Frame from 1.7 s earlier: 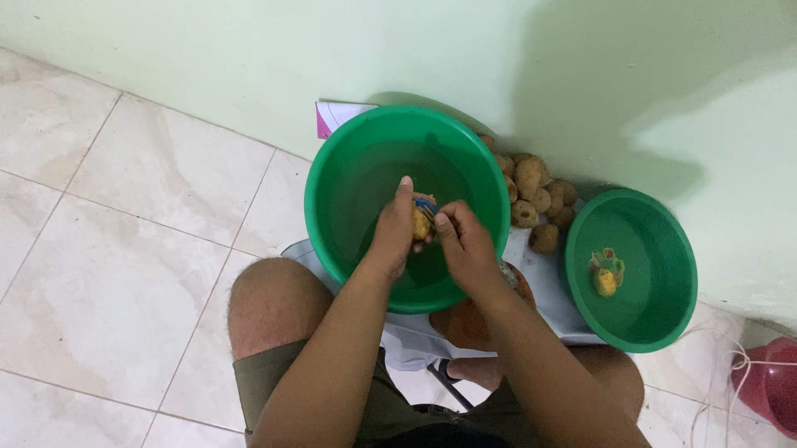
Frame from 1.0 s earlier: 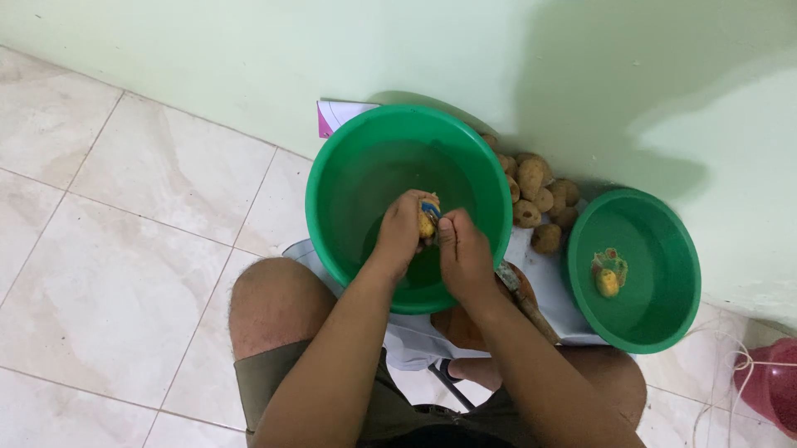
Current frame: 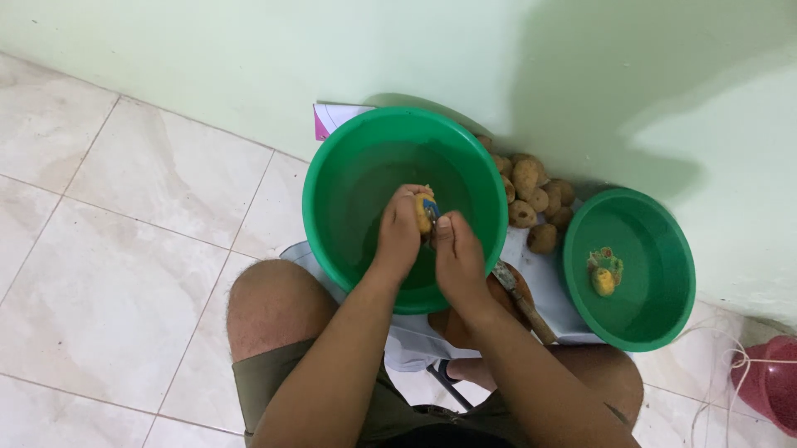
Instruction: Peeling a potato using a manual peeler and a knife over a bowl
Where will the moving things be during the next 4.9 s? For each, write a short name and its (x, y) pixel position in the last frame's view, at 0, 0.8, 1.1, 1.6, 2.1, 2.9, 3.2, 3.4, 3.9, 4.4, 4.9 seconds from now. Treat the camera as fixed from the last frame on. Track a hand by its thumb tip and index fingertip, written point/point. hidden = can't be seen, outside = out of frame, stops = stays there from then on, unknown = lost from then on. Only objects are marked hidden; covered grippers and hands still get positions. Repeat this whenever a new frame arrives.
blue peeler: (432, 213) (425, 215) (440, 212) (449, 202) (439, 209) (441, 210) (437, 209) (433, 210) (428, 213) (430, 215) (440, 209)
right hand: (446, 215)/(434, 236) (436, 222)/(431, 244) (455, 216)/(438, 241) (466, 204)/(453, 228) (452, 210)/(448, 232) (453, 214)/(448, 233) (446, 216)/(446, 236) (442, 215)/(442, 234) (437, 220)/(434, 238) (442, 219)/(438, 241) (454, 210)/(446, 237)

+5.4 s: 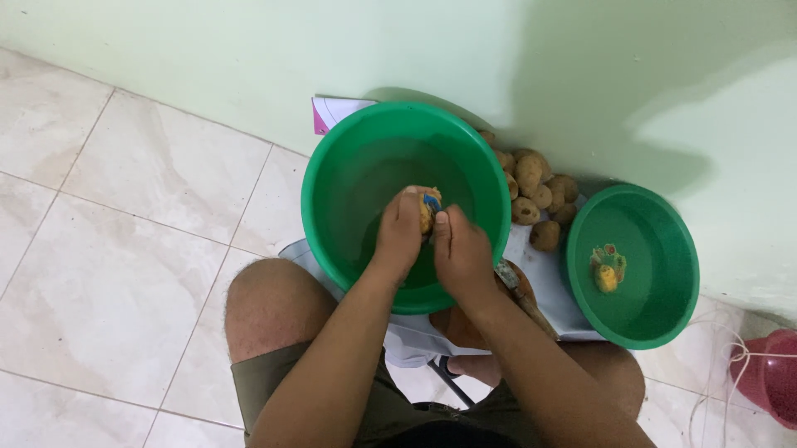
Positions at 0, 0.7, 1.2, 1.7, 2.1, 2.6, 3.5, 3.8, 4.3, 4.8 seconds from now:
blue peeler: (433, 207) (429, 207) (455, 196) (451, 204) stops
left hand: (411, 187)/(438, 194) (410, 180)/(431, 208) (412, 184)/(435, 186) (447, 208)/(449, 210) (445, 209)/(447, 215) (445, 208)/(449, 210) (442, 215)/(448, 213) (440, 213)/(445, 216) (440, 212)/(445, 212) (442, 210)/(449, 195)
right hand: (444, 210)/(442, 235) (434, 212)/(436, 234) (467, 203)/(451, 226) (461, 212)/(455, 229) (461, 215)/(450, 234) (458, 206)/(450, 229) (452, 220)/(447, 234) (455, 214)/(445, 234) (455, 205)/(445, 232) (460, 211)/(449, 230)

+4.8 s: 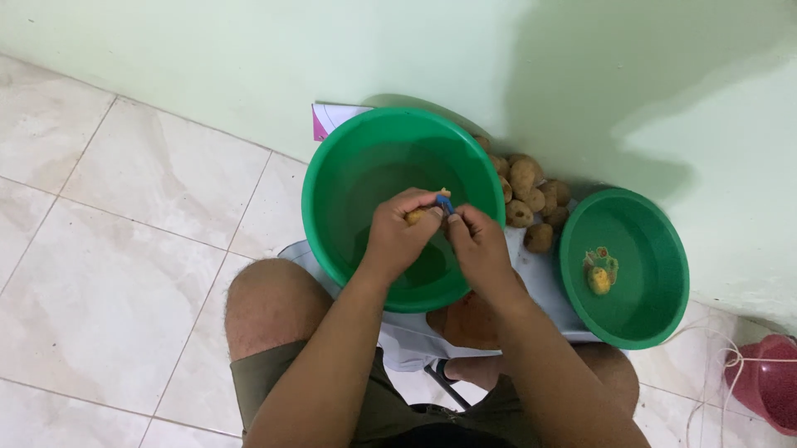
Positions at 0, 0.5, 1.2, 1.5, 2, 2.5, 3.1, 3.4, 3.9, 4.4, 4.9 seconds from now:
partly peeled potato: (415, 217) (418, 216) (418, 213) (419, 213) (424, 206) (423, 208) (423, 213) (423, 213) (416, 207) (415, 206) (403, 202)
blue peeler: (446, 208) (446, 208) (449, 227) (447, 225) (444, 204) (433, 209) (429, 206) (430, 201) (503, 200) (500, 297) (493, 310)
left hand: (438, 212)/(446, 197) (442, 211)/(452, 199) (457, 217)/(455, 207) (459, 214)/(453, 205) (409, 186)/(427, 183) (407, 188)/(434, 190) (408, 199)/(438, 199) (409, 198)/(435, 201) (404, 184)/(419, 188) (396, 182)/(429, 184) (370, 173)/(413, 186)
right hand: (456, 214)/(445, 232) (451, 218)/(445, 223) (455, 219)/(442, 221) (453, 216)/(441, 220) (456, 212)/(449, 210) (433, 214)/(438, 216) (431, 213)/(434, 220) (436, 209)/(433, 217) (514, 202)/(504, 205) (496, 294)/(506, 297) (505, 295)/(518, 288)

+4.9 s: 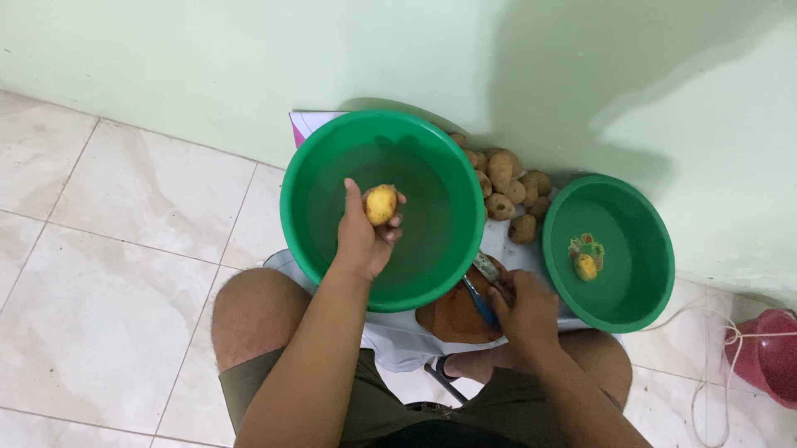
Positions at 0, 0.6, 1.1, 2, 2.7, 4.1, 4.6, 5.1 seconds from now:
wooden-handled knife: (501, 283) (529, 247) (446, 197) (399, 223) (397, 220) (401, 209) stops
left hand: (345, 178)/(389, 188) (375, 178)/(401, 182) (369, 178)/(400, 188) (369, 183)/(396, 188) (370, 181)/(396, 187) (369, 188)/(391, 186) stops
right hand: (494, 289)/(507, 281) (547, 261)/(529, 257) (466, 215)/(439, 198) (409, 239)/(414, 186) (411, 236)/(414, 181) (414, 226)/(416, 178) stops

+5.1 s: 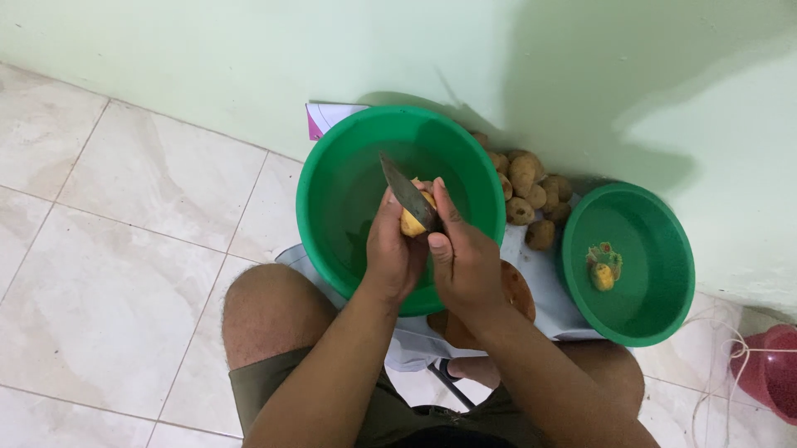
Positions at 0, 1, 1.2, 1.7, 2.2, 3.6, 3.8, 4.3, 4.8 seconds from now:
partly peeled potato: (415, 217) (413, 219) (414, 218) (416, 218) (420, 218) (427, 215) (426, 215) (423, 219) (435, 218)
left hand: (396, 194)/(419, 191) (403, 197)/(427, 188) (420, 203)/(437, 189) (403, 194)/(431, 193) (402, 190)/(432, 194) (402, 202)/(438, 203) (401, 201)/(436, 201) (402, 188)/(436, 216) (426, 198)/(440, 207)
right hand: (436, 234)/(441, 185) (436, 237)/(438, 185) (436, 236)/(437, 187) (438, 236)/(438, 189) (440, 236)/(440, 190) (444, 237)/(444, 183) (442, 236)/(442, 184) (438, 241)/(436, 191) (455, 235)/(454, 186)

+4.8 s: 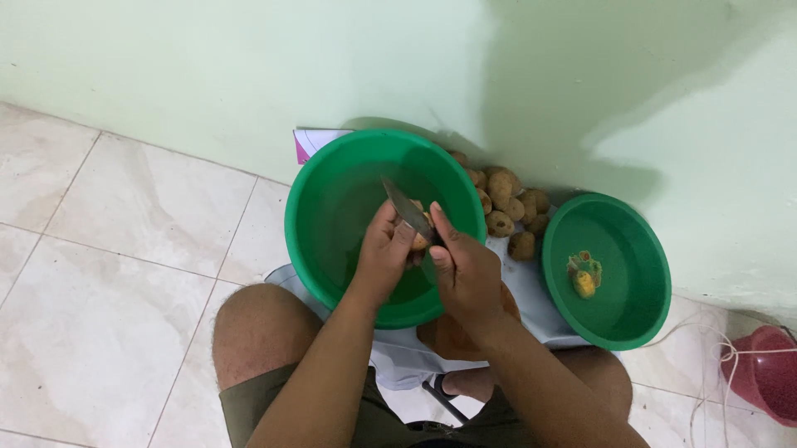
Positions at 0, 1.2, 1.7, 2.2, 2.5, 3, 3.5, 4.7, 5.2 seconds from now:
partly peeled potato: (420, 230) (418, 226) (418, 228) (416, 221) (422, 220) (428, 223) (397, 211) (417, 224) (393, 222)
wooden-handled knife: (423, 227) (461, 222) (471, 211) (469, 208) (477, 216) (476, 211) (471, 208) (454, 206) (405, 241)
left hand: (411, 212)/(425, 220) (406, 207)/(420, 223) (417, 215)/(424, 224) (424, 218)/(424, 203) (434, 224)/(428, 201) (439, 229)/(435, 211) (380, 199)/(400, 196) (409, 219)/(423, 198) (372, 201)/(396, 208)
right hand: (439, 246)/(436, 200) (430, 242)/(437, 219) (447, 225)/(443, 225) (450, 222)/(441, 205) (451, 230)/(450, 217) (463, 214)/(457, 222) (449, 223)/(449, 230) (459, 212)/(431, 213) (419, 251)/(412, 202)

